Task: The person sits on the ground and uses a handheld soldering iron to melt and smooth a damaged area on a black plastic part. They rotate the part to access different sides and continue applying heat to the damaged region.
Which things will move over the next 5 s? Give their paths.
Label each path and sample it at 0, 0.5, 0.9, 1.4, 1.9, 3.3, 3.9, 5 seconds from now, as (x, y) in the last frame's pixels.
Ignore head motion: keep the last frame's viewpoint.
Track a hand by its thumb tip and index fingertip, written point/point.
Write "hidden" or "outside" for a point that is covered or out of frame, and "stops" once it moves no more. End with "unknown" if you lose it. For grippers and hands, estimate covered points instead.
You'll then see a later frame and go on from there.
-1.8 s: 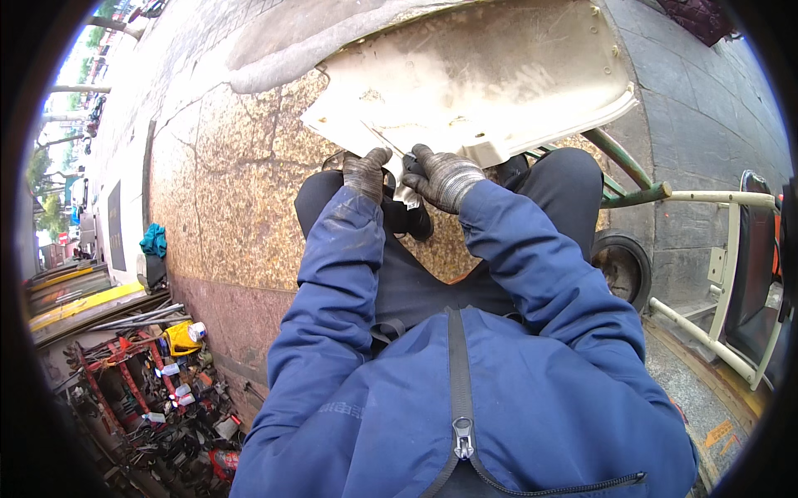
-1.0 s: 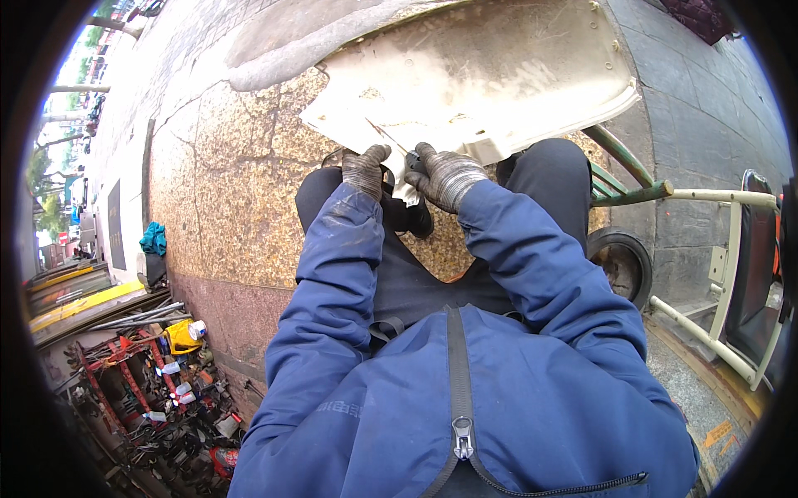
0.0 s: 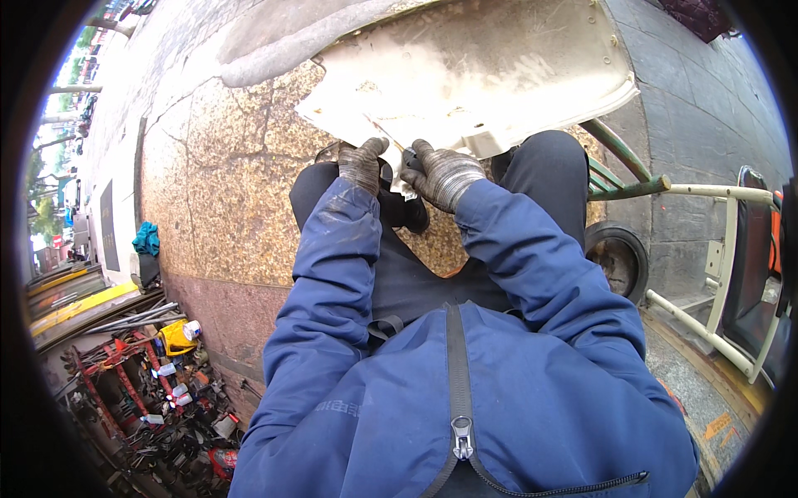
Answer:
white and black plastic fairing panel: (470, 75) (471, 75) (472, 75) (472, 76) (472, 77) (473, 74) (470, 85) (441, 68)
soldering iron: (410, 158) (411, 158) (411, 156) (411, 152) (413, 149) (416, 153) (422, 155) (505, 146)
left hand: (384, 143)/(374, 134) (382, 143)/(373, 134) (383, 142)/(374, 133) (382, 143)/(366, 131) (382, 141)/(374, 132) (297, 108)/(332, 94) (278, 96)/(325, 87) (344, 149)/(347, 121)
right hand: (407, 178)/(420, 152) (408, 178)/(421, 151) (407, 176)/(417, 150) (408, 172)/(420, 151) (407, 167)/(417, 144) (414, 170)/(421, 145) (420, 171)/(427, 147) (487, 164)/(505, 138)

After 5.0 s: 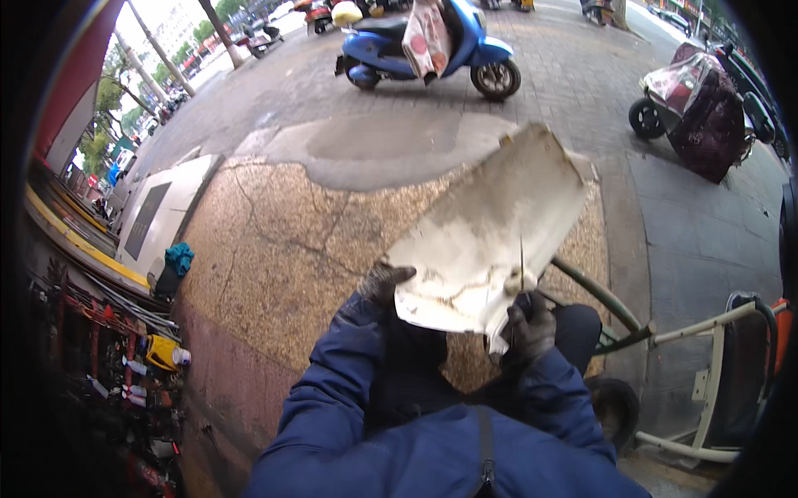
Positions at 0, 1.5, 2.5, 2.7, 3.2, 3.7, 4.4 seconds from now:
white and black plastic fairing panel: (493, 237) (468, 243) (470, 245) (470, 248) (469, 250) (470, 252) (469, 218)
soldering iron: (524, 299) (515, 291) (517, 297) (515, 300) (517, 301) (521, 302) (510, 329)
left hand: (415, 275)/(420, 256) (436, 300)/(433, 291) (443, 298)/(439, 290) (443, 299)/(438, 288) (420, 254)/(436, 250) (428, 264)/(429, 260) (435, 244)/(414, 231)
right hand: (509, 310)/(525, 294) (505, 303)/(522, 293) (504, 307)/(513, 291) (502, 310)/(511, 294) (506, 309)/(516, 293) (510, 308)/(522, 292) (498, 339)/(510, 323)

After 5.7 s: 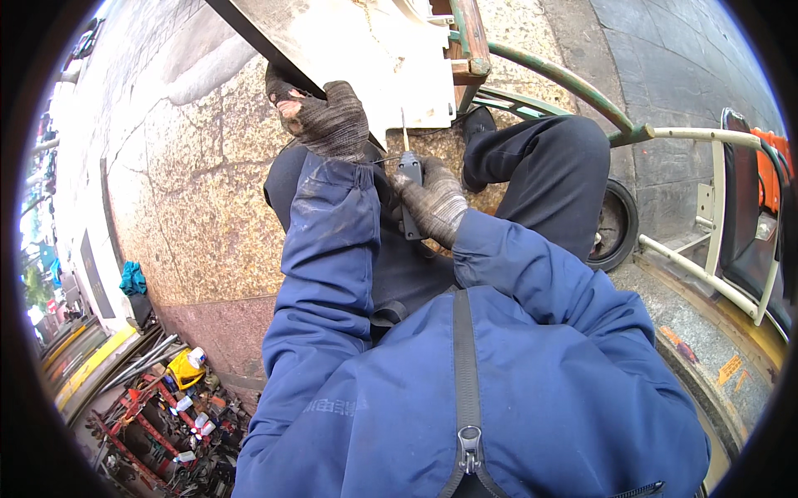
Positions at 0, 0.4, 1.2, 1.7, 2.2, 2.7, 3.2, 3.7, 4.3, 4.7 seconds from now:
white and black plastic fairing panel: (355, 31) (359, 33) (364, 35) (365, 36) (353, 39) (354, 55) (382, 66) stops
soldering iron: (409, 171) (411, 166) (413, 165) (413, 163) (453, 137) (469, 147) (479, 167) (474, 167) stops
left hand: (298, 92)/(280, 90) (303, 80)/(286, 91) (331, 74)/(288, 84) (321, 77)/(288, 85) (312, 77)/(282, 70) (291, 98)/(283, 92) (314, 99)/(296, 80) (315, 95)/(292, 65) (312, 95)/(303, 92) (315, 94)/(301, 84)
right hand: (394, 179)/(405, 171) (393, 174)/(405, 171) (396, 169)/(404, 169) (396, 168)/(404, 172) (442, 153)/(447, 136) (475, 169)/(476, 135) (484, 192)/(488, 159) (480, 192)/(481, 156) stops

